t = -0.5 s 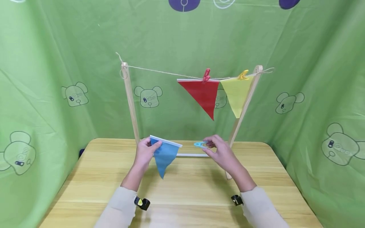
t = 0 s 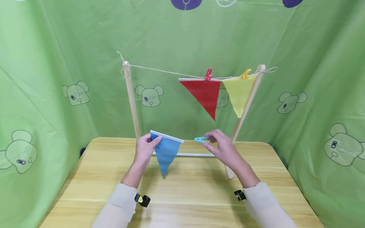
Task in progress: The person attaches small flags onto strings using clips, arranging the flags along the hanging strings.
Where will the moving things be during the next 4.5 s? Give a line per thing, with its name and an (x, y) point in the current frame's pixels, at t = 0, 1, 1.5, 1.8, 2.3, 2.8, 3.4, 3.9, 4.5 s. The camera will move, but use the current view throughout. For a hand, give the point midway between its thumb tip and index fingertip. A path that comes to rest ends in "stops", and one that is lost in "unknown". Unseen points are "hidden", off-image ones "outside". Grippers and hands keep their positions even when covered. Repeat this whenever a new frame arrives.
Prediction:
blue triangular flag: (166, 151) (167, 140) (166, 135) (167, 130) (165, 123) (164, 116) (163, 110) (163, 106) (164, 103)
light blue clothes peg: (201, 139) (200, 124) (199, 116) (196, 113) (192, 105) (190, 96) (186, 89) (183, 83) (182, 75)
left hand: (170, 136) (170, 127) (170, 120) (168, 114) (165, 107) (164, 99) (162, 93) (161, 89) (162, 85)
right hand: (213, 141) (213, 126) (212, 118) (209, 115) (205, 106) (205, 97) (200, 88) (198, 84) (196, 76)

